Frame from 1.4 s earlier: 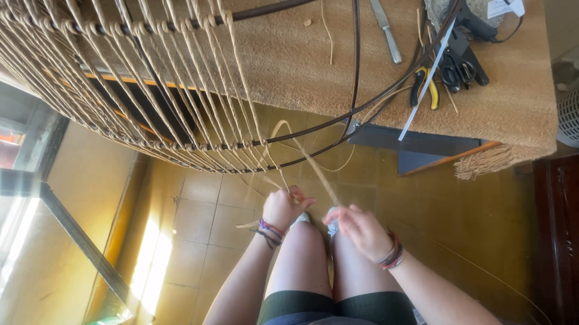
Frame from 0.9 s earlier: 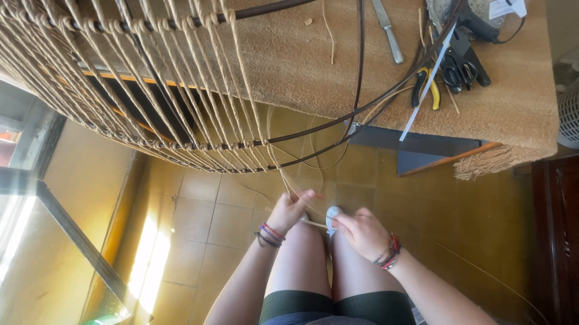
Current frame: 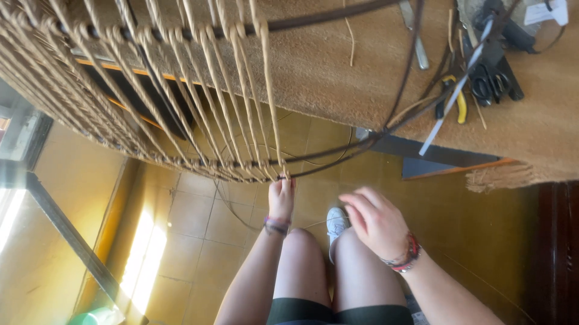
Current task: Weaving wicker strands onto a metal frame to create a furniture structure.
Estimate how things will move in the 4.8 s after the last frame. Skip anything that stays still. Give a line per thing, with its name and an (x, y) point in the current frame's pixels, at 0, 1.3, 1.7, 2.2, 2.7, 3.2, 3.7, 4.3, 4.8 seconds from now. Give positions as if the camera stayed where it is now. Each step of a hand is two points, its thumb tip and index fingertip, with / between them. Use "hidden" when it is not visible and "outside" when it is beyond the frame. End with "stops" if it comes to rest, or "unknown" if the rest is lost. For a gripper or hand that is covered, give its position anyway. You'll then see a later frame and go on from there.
long tan wicker strand: (285, 175) (341, 186) (353, 146) (350, 176) (325, 189) (295, 189) (297, 200) (321, 182) (365, 170)
left hand: (289, 180)/(296, 190) (299, 250)/(302, 289) (299, 213)/(298, 203) (319, 216)/(289, 222) (320, 202)/(311, 224) (308, 199)/(331, 216) (319, 199)/(310, 223) (313, 201)/(313, 238) (322, 218)/(301, 229)
right hand: (347, 208)/(341, 200) (333, 126)/(321, 147) (379, 168)/(359, 195) (365, 203)/(327, 221) (334, 237)/(337, 240) (322, 232)/(323, 227) (337, 249)/(338, 246) (349, 305)/(336, 244) (352, 251)/(331, 195)

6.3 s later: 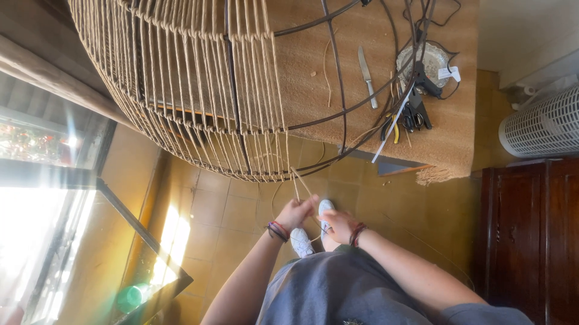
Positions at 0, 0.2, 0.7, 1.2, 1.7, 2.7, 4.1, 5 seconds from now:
long tan wicker strand: (306, 188) (342, 177) (307, 164) (309, 156) (294, 147) (340, 141) (313, 167) (304, 169)
left hand: (317, 198)/(313, 215) (310, 205)/(294, 208) (284, 193)/(292, 178) (302, 177)/(312, 181) (305, 174)/(306, 182) (312, 188)/(309, 198) (314, 178)/(326, 198) (311, 188)/(306, 208)
right hand: (327, 229)/(318, 218) (331, 198)/(321, 192) (363, 175)/(360, 179) (299, 126)/(295, 128) (283, 120)/(283, 128) (357, 145)/(349, 151) (343, 226)/(344, 233) (333, 221)/(327, 215)

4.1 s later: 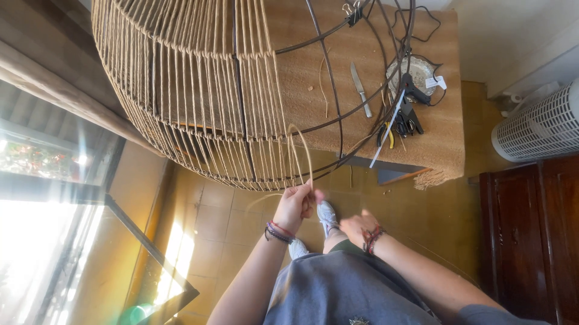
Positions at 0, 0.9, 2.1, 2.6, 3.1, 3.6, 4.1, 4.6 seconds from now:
long tan wicker strand: (310, 172) (302, 173) (309, 172) (314, 214) (296, 208) (289, 141) (260, 29) (293, 46)
left hand: (311, 180)/(323, 198) (310, 190)/(306, 208) (306, 181)/(322, 188) (308, 185)/(317, 195) (278, 194)/(282, 173) (306, 162)/(295, 146) (267, 40)/(268, 40) (274, 21)/(272, 34)
right hand: (342, 227)/(344, 234) (332, 222)/(326, 216) (333, 220)/(337, 229) (335, 222)/(326, 219) (357, 202)/(344, 198) (285, 135)/(279, 132) (267, 18)/(260, 28) (309, 89)/(304, 88)

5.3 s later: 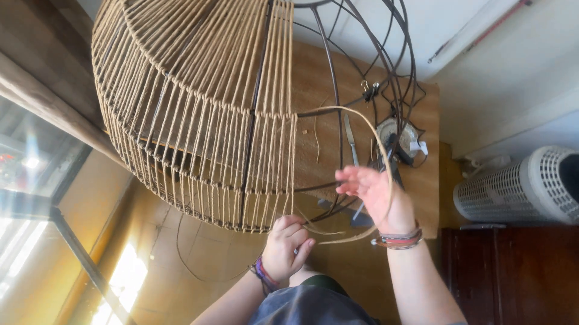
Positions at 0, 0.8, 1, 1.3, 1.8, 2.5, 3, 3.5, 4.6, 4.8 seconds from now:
long tan wicker strand: (387, 167) (317, 193) (344, 211) (317, 197) (322, 197) (314, 198) (319, 198) (348, 181) (307, 140) (298, 83)
left hand: (312, 239)/(305, 245) (314, 214)/(319, 223) (321, 215)/(310, 241) (322, 205)/(341, 232) (321, 214)/(310, 241) (317, 208)/(332, 240) (320, 217)/(314, 240) (314, 214)/(305, 233) (302, 108)/(294, 122) outside
right hand: (387, 174)/(346, 171) (324, 237)/(320, 241) (327, 257)/(320, 235) (335, 251)/(344, 255) (338, 250)/(331, 249) (337, 249)/(349, 262) (334, 257)/(325, 244) (337, 237)/(327, 205) (287, 99)/(293, 101) (278, 64)/(287, 69)

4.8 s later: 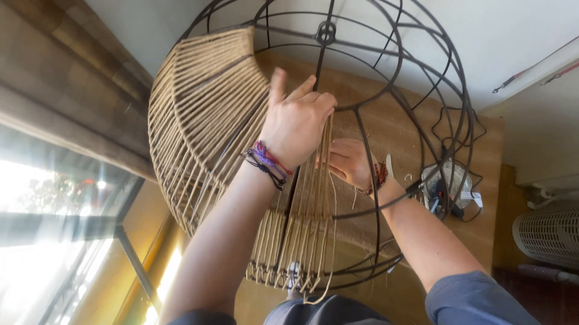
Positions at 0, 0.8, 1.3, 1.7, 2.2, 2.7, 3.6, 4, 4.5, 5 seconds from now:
long tan wicker strand: (334, 194) (345, 144) (368, 167) (426, 225) (356, 260) (353, 262) (349, 260) (353, 267) (359, 229) (338, 281)
left hand: (329, 109)/(330, 107) (342, 93)/(331, 104) (352, 201)/(351, 208) (363, 322)/(354, 320) (359, 289)/(369, 311) (349, 281)/(370, 289) (351, 285)/(369, 316) (355, 286)/(368, 309) (357, 292)/(343, 297) (339, 281)/(344, 312)
right hand: (315, 165)/(324, 164) (364, 172)/(350, 184) (378, 228)/(369, 249) (381, 229)/(377, 222) outside outside outside (371, 324)/outside (340, 279)/(347, 254) outside

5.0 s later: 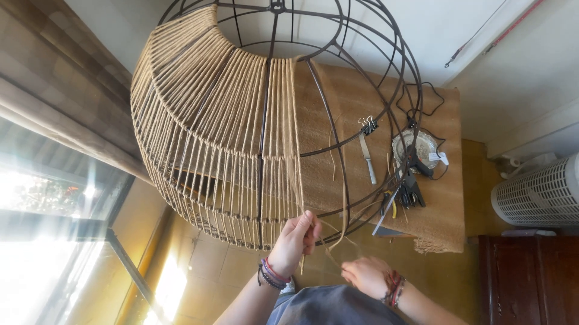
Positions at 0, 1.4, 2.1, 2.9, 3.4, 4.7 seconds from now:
long tan wicker strand: (312, 221) (298, 178) (300, 166) (342, 207) (317, 232) (348, 235)
left hand: (308, 210)/(316, 237) (296, 234)/(297, 191) (330, 192)/(329, 191) (308, 230)/(317, 227) (325, 235)/(327, 259) (319, 236)/(337, 246)
right hand: (342, 270)/(352, 281) (298, 162)/(301, 155) (298, 156)/(303, 141) (344, 262)/(340, 261) (343, 267)/(346, 276) (358, 250)/(360, 257)

